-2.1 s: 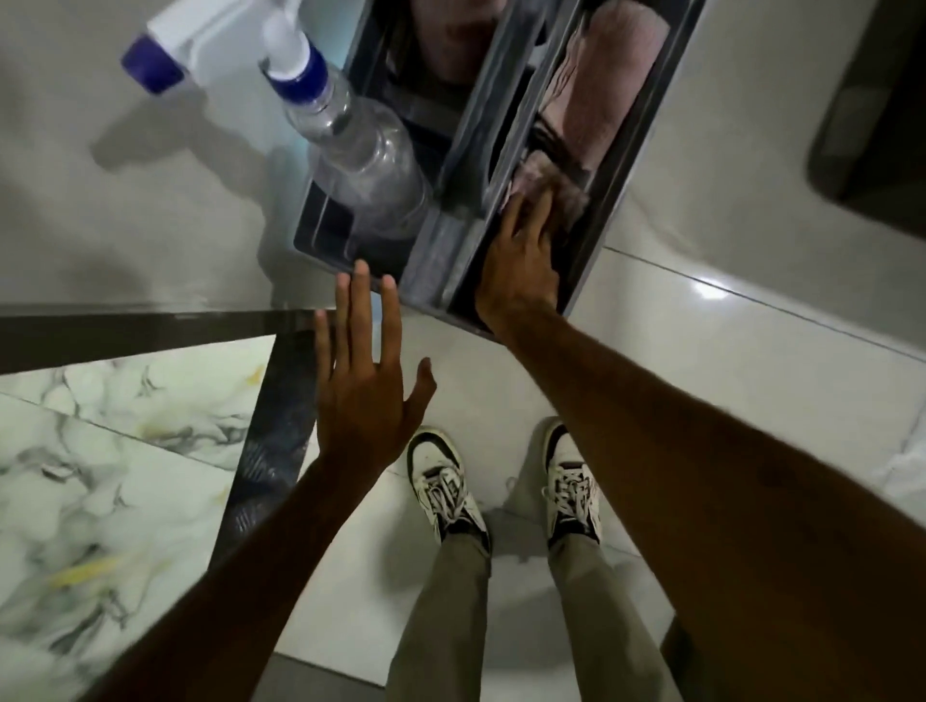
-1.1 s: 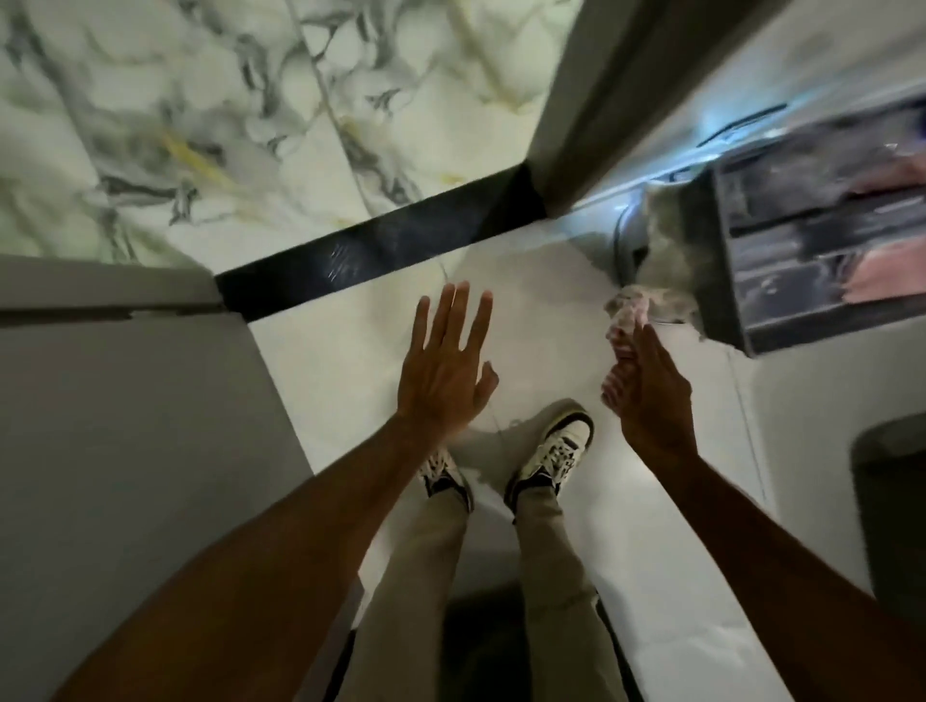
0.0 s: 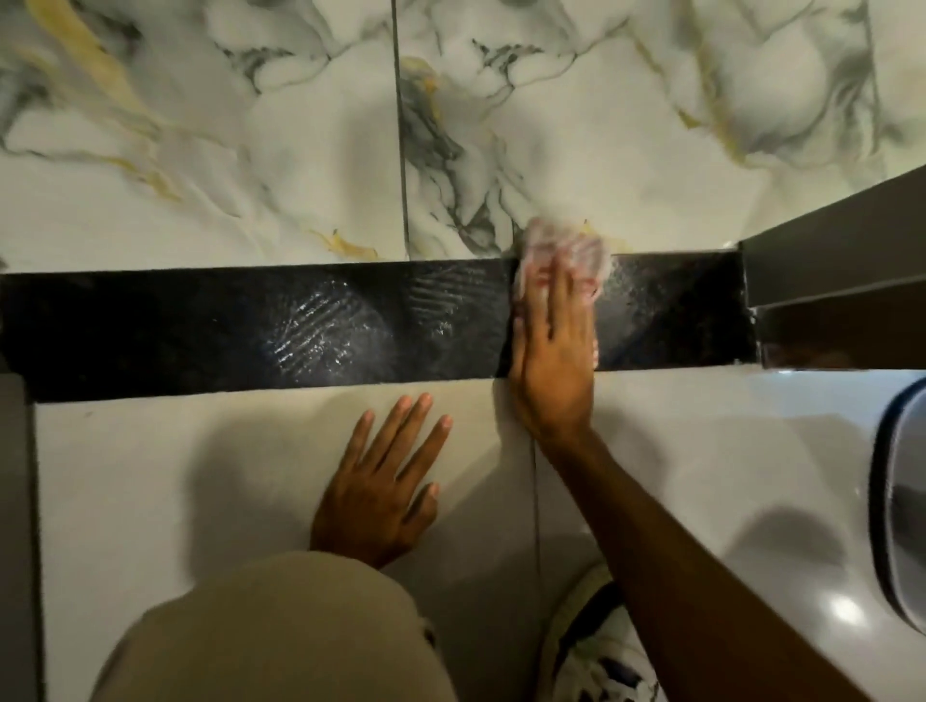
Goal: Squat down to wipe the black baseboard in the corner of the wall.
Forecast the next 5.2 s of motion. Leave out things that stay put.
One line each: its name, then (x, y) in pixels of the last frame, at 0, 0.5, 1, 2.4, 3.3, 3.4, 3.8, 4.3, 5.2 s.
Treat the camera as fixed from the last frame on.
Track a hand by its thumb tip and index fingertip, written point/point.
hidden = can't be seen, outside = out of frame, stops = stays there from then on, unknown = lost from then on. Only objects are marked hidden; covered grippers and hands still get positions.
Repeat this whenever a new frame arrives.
crumpled pink and white patterned rag: (560, 272) (532, 252) (555, 288) (279, 312) (270, 292) (195, 266) (195, 320) (280, 325) (521, 313)
left hand: (430, 480)/(439, 415) (426, 474)/(429, 410) (421, 466)/(414, 404) (268, 473)/(225, 432) (210, 478)/(154, 443) (195, 478)/(134, 450) (187, 477)/(124, 453) (211, 467)/(158, 434) (470, 446)/(458, 384)
right hand: (528, 318)/(549, 272) (498, 296)/(517, 244) (518, 322)/(545, 279) (274, 375)/(263, 316) (258, 345)/(245, 287) (180, 321)/(171, 258) (205, 386)/(181, 330) (286, 389)/(265, 334) (500, 367)/(509, 312)

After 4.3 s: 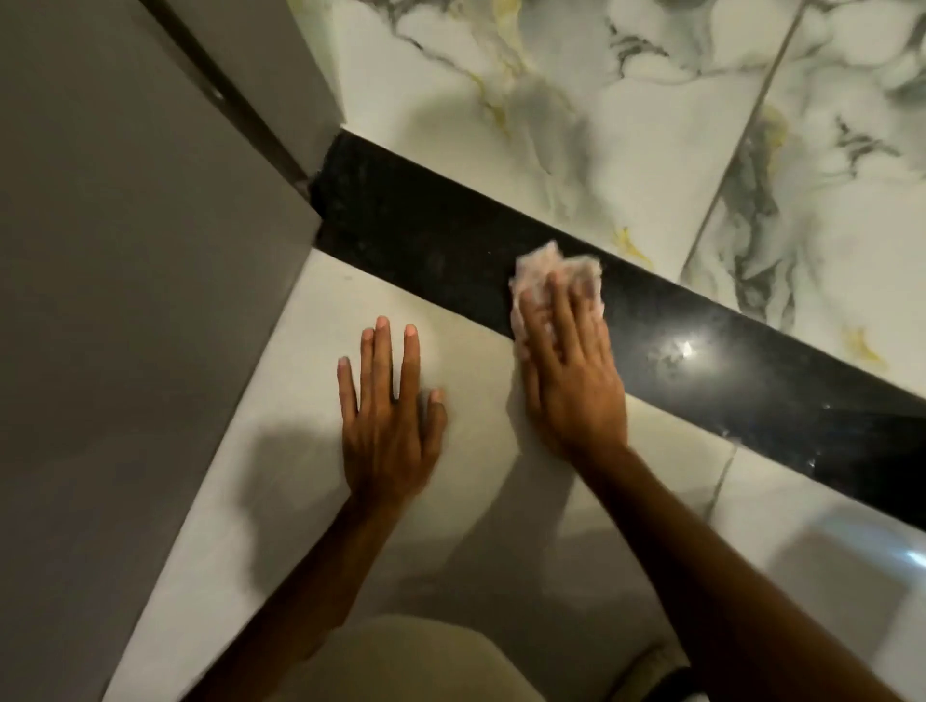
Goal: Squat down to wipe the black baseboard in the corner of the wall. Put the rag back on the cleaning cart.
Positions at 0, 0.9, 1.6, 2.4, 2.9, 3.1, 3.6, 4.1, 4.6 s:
crumpled pink and white patterned rag: (556, 290) (779, 391) outside (821, 359) (710, 306) (637, 361) (398, 233) (712, 544) hidden
left hand: (432, 380)/(400, 327) (653, 484)/(670, 422) (709, 515)/(723, 453) (661, 493)/(686, 437) (474, 474)/(477, 409) (453, 454)/(443, 393) (403, 413)/(386, 362) (573, 578)/(502, 448) unknown
right hand: (527, 347)/(537, 290) (729, 429)/(766, 384) (901, 520)/outside (766, 382)/(818, 343) (646, 333)/(701, 291) (602, 417)/(620, 360) (395, 303)/(382, 229) (700, 623)/(687, 516) unknown

